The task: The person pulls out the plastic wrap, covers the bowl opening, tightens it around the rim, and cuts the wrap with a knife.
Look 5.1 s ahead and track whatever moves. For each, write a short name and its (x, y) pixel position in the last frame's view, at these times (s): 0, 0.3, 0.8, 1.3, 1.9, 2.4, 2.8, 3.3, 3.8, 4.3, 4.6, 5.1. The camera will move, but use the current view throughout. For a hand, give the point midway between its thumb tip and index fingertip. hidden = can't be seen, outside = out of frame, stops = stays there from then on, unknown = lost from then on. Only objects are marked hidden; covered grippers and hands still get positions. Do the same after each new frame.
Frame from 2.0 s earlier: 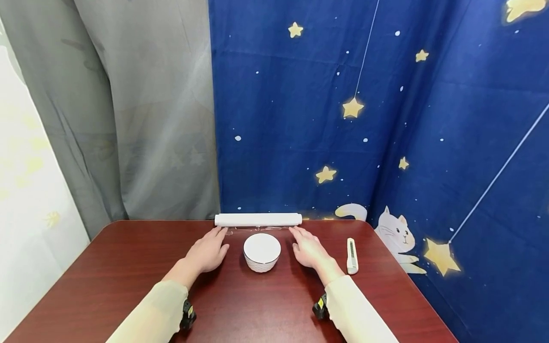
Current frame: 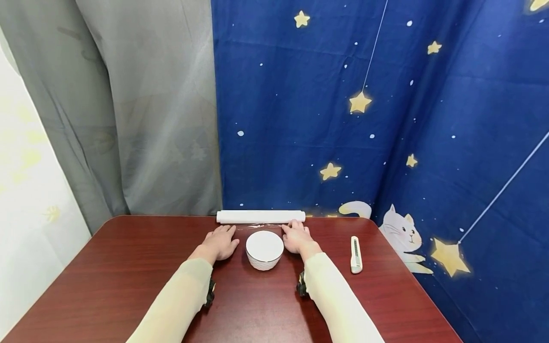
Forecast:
left hand: (231, 235) (229, 234) (228, 232) (226, 231) (228, 228) (227, 227) (228, 227) (226, 228) (226, 227) (226, 221) (226, 218) (224, 214)
right hand: (278, 232) (278, 232) (278, 231) (281, 234) (285, 231) (288, 227) (286, 227) (288, 230) (287, 228) (290, 221) (291, 218) (291, 215)

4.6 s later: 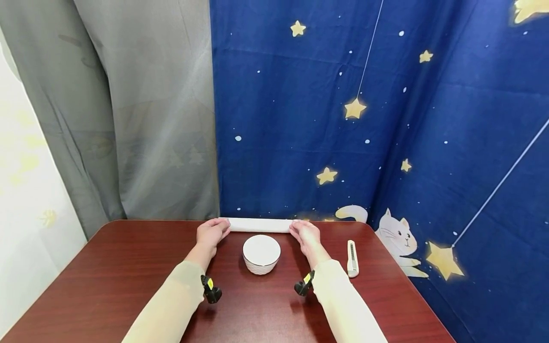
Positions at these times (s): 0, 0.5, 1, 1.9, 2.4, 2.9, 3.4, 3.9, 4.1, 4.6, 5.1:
left hand: (223, 223) (221, 218) (222, 214) (219, 208) (220, 210) (219, 210) (218, 207) (217, 211) (216, 212) (215, 219) (212, 227)
right hand: (288, 223) (288, 219) (289, 215) (292, 208) (294, 206) (297, 209) (299, 213) (303, 217) (303, 218) (305, 224) (304, 234)

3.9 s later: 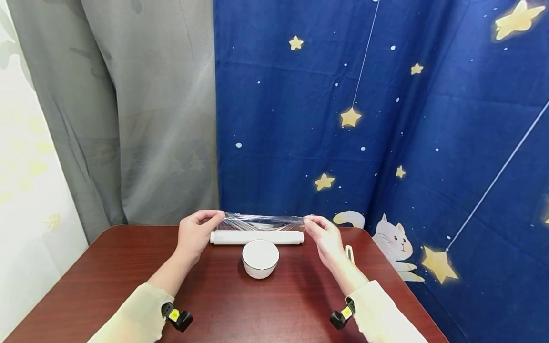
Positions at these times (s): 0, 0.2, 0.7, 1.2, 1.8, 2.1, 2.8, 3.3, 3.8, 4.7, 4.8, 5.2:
left hand: (217, 214) (217, 215) (215, 221) (213, 229) (208, 243) (208, 256) (210, 268) (210, 277) (211, 279) (221, 259) (225, 254) (229, 243)
right hand: (300, 221) (300, 222) (303, 228) (301, 237) (296, 253) (291, 265) (285, 278) (281, 276) (285, 277) (273, 258) (273, 254) (270, 247)

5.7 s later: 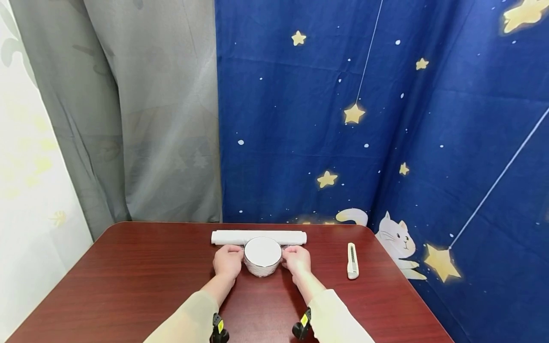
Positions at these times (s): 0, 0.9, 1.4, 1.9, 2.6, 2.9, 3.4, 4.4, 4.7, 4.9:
left hand: (236, 252) (240, 265) (239, 261) (239, 261) (244, 264) (249, 267) stops
right hand: (277, 254) (272, 264) (272, 266) (273, 261) (273, 261) (273, 261) (272, 262) (267, 271) stops

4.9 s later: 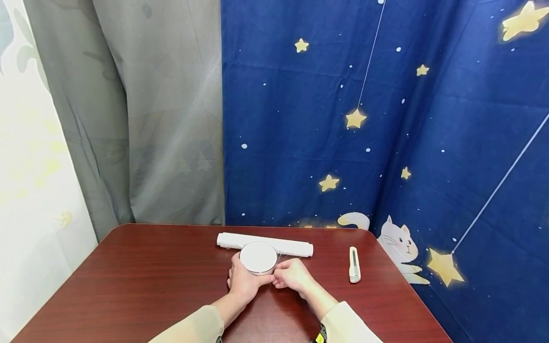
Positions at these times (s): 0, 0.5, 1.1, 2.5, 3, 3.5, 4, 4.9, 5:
roll of clear plastic wrap: (265, 240) (264, 242) (264, 241) (274, 244) (278, 247) (289, 256) (291, 262) stops
right hand: (268, 275) (282, 257) (281, 241) (291, 251) (297, 262) (297, 274) (294, 281) stops

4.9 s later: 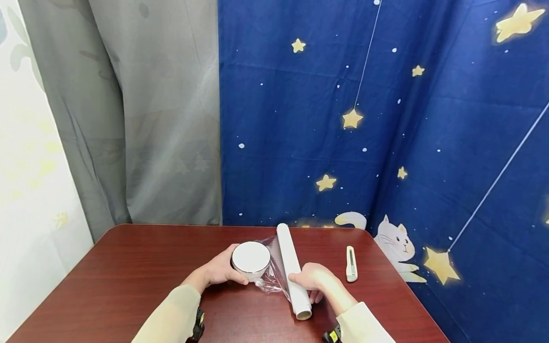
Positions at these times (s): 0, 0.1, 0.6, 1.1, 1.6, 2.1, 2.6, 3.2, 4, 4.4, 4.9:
roll of clear plastic wrap: (292, 264) (292, 264) (293, 264) (294, 264) (293, 264) (294, 264) (298, 263) (306, 264) (311, 264) stops
right hand: (293, 284) (293, 284) (295, 284) (296, 283) (295, 276) (287, 267) (291, 263) (304, 267) (304, 262) (308, 263) (309, 263)

